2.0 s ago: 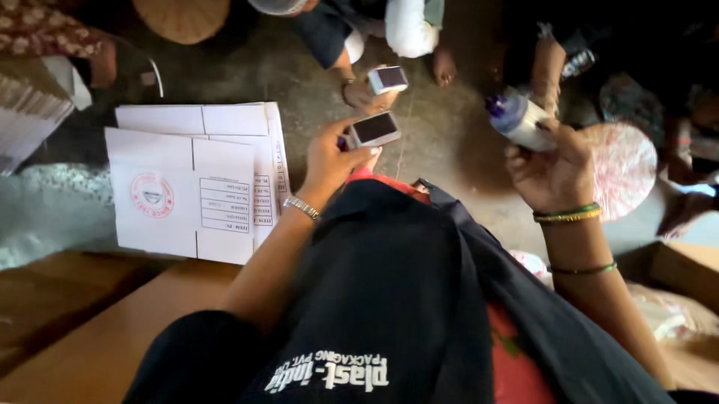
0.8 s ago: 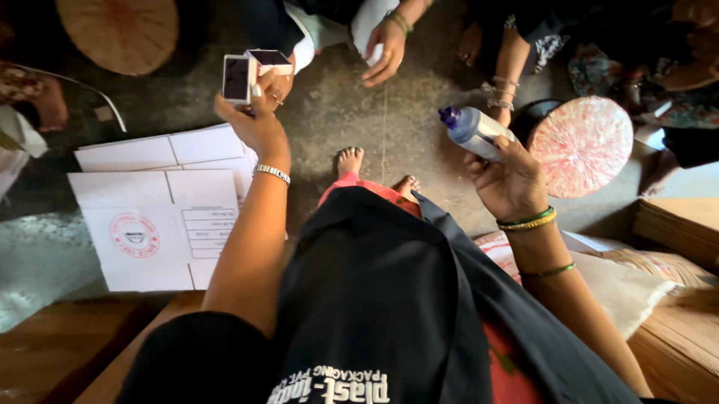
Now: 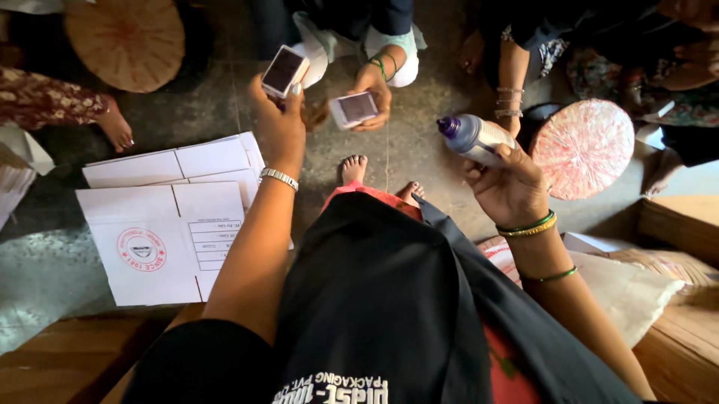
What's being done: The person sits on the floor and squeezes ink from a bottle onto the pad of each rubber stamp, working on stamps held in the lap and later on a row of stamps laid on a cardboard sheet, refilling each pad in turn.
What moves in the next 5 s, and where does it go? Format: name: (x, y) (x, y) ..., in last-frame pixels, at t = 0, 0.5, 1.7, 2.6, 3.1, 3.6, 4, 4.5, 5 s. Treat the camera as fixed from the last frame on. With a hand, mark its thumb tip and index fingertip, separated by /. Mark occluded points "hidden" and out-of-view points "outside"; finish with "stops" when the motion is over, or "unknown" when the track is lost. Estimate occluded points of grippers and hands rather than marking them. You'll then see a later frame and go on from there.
ink bottle with purple nozzle: (477, 139) (479, 150) (524, 183) (519, 194) (521, 191) (518, 196) (506, 201) stops
large white and red rubber stamp: (284, 72) (363, 96) (439, 118) (439, 125) (437, 117) (435, 113) (424, 110) stops
small white rubber stamp: (354, 109) (354, 109) (472, 173) (465, 184) (464, 181) (462, 178) (452, 178) stops
left hand: (299, 70)/(265, 52) (376, 106)/(345, 89) (433, 151)/(418, 103) (436, 156)/(420, 111) (435, 152)/(417, 105) (433, 147)/(413, 104) (423, 145)/(403, 104) (424, 144)/(403, 103) (421, 144)/(397, 103)
right hand: (504, 146)/(483, 122) (504, 159)/(491, 133) (516, 197)/(549, 171) (512, 208)/(547, 187) (514, 207)/(547, 183) (510, 209)/(544, 189) (501, 215)/(535, 194) (499, 216)/(530, 193) (496, 214)/(527, 191)

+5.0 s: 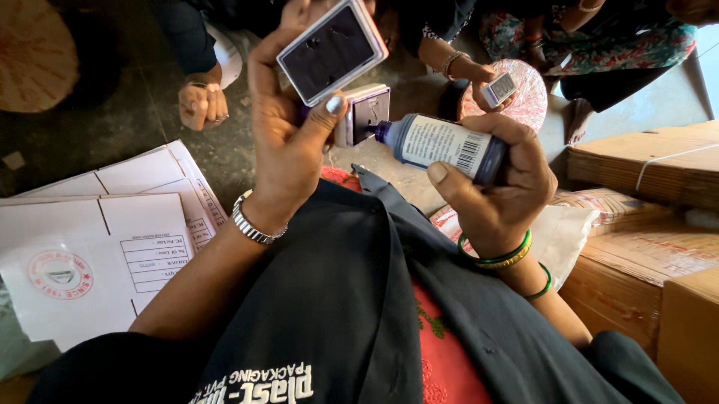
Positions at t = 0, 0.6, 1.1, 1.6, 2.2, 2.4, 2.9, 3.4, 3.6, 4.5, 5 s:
ink bottle with purple nozzle: (445, 148) (452, 139) (454, 131) (451, 126) (490, 114) (494, 119) (500, 132) (509, 143) (509, 147) (454, 146) (459, 154)
large white and red rubber stamp: (331, 52) (333, 48) (341, 59) (332, 58) (247, 40) (226, 49) (222, 42) (253, 36) (261, 36) (383, 110) (393, 114)
small white rubber stamp: (365, 116) (373, 111) (367, 117) (361, 120) (288, 81) (264, 82) (259, 74) (271, 69) (282, 62) (243, 141) (243, 141)
left hand: (341, 97)/(299, 46) (341, 97)/(300, 36) (349, 102)/(312, 50) (344, 103)/(303, 49) (265, 67)/(229, 38) (241, 60)/(204, 42) (239, 49)/(198, 29) (271, 44)/(225, 9) (279, 48)/(241, 16) (363, 139)/(366, 76) (372, 141)/(379, 85)
right hand: (443, 165)/(473, 131) (451, 157)/(480, 123) (452, 150)/(484, 117) (450, 142)/(478, 111) (513, 121)/(513, 94) (528, 129)/(516, 105) (534, 150)/(520, 127) (540, 163)/(525, 147) (539, 168)/(530, 142) (439, 162)/(484, 136) (447, 170)/(490, 148)

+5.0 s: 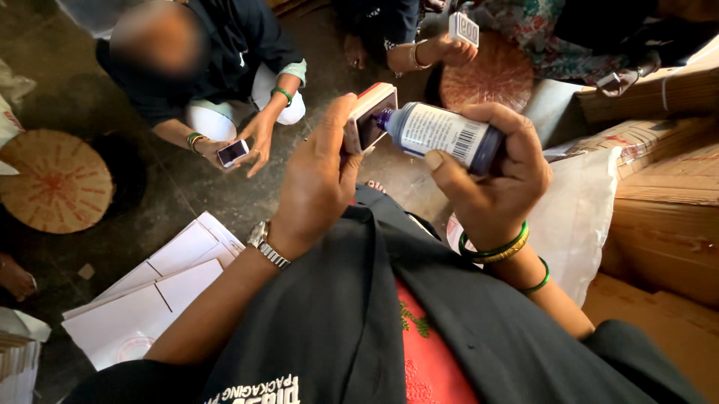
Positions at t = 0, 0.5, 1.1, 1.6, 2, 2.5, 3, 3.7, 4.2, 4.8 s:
ink bottle with purple nozzle: (444, 135) (447, 138) (451, 135) (453, 134) (454, 133) (456, 135) (450, 149) (446, 159) (458, 152) (461, 136)
large white and red rubber stamp: (371, 117) (374, 119) (378, 118) (379, 120) (383, 120) (379, 122) (379, 126) (380, 128) (383, 122) (377, 117)
left hand: (361, 148)/(348, 94) (363, 152)/(351, 96) (364, 147)/(354, 93) (364, 150)/(356, 96) (369, 150)/(361, 97) (367, 150)/(355, 97) (369, 152)/(355, 103) (376, 152)/(358, 107) (378, 151)/(358, 99) (370, 148)/(353, 95)
right hand: (437, 153)/(473, 119) (445, 154)/(476, 121) (449, 152)/(480, 117) (451, 150)/(482, 115) (452, 150)/(483, 116) (452, 150)/(480, 117) (450, 162)/(477, 131) (446, 175)/(471, 144) (457, 164)/(482, 132) (460, 148)/(487, 115)

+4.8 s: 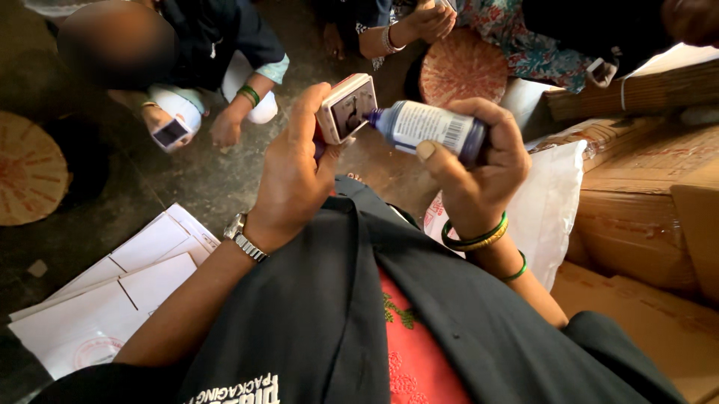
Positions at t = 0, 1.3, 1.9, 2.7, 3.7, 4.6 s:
ink bottle with purple nozzle: (430, 131) (433, 120) (435, 118) (425, 131) (424, 140) (549, 195)
large white and red rubber stamp: (347, 109) (354, 112) (351, 108) (350, 114) (301, 99) (298, 76)
left hand: (341, 140)/(322, 85) (343, 139)/(333, 86) (336, 139)/(328, 83) (339, 144)/(327, 89) (306, 130)/(281, 87) (303, 105)/(279, 73)
right hand: (429, 143)/(456, 111) (431, 135)/(458, 106) (432, 131)/(462, 97) (425, 146)/(451, 115) (446, 151)/(443, 132) (581, 211)/(560, 205)

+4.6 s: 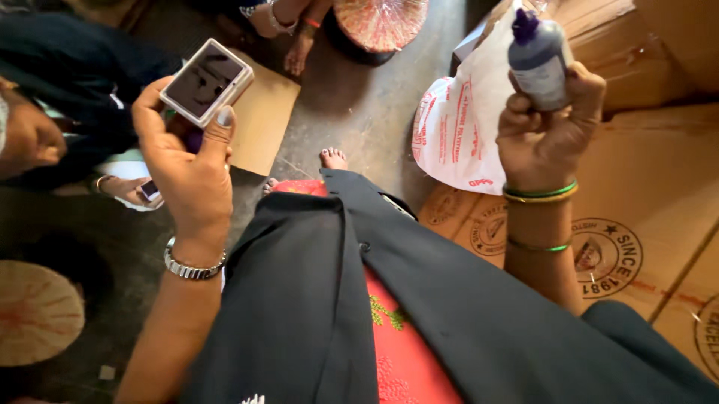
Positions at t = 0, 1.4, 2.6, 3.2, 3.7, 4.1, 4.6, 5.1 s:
ink bottle with purple nozzle: (539, 63) (708, 3) outside outside outside outside outside outside
large white and red rubber stamp: (207, 82) outside outside outside outside outside outside outside
left hand: (232, 111)/(185, 90) (456, 15)/outside outside outside outside outside outside outside
right hand: (583, 62)/(556, 68) outside/(715, 1) outside outside outside outside outside outside

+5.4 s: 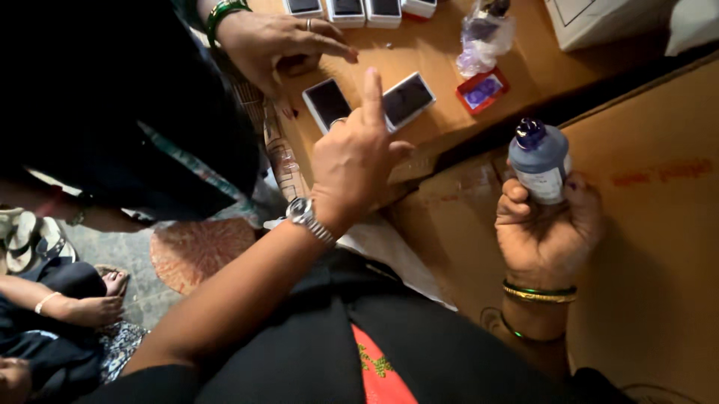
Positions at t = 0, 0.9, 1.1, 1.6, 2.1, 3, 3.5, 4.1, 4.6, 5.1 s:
ink bottle with purple nozzle: (540, 163) (449, 130) (423, 147) (390, 160) (396, 175) (400, 166) (386, 160) (391, 156) (403, 147) (400, 154)
white rubber stamp with dark pad: (327, 104) (338, 124) (346, 156) (334, 175) (337, 179) (336, 181) (334, 184) (336, 180) stops
left hand: (410, 150)/(369, 84) (347, 153)/(316, 116) (346, 191)/(326, 149) (340, 208)/(319, 159) (342, 209)/(323, 164) stops
right hand: (580, 182)/(556, 167) (467, 148)/(474, 108) (427, 159)/(444, 120) (389, 173)/(404, 133) (393, 188)/(405, 149) (400, 180)/(412, 143) (388, 174)/(400, 137) (392, 168)/(403, 131) (403, 156)/(414, 117) (401, 166)/(410, 126)

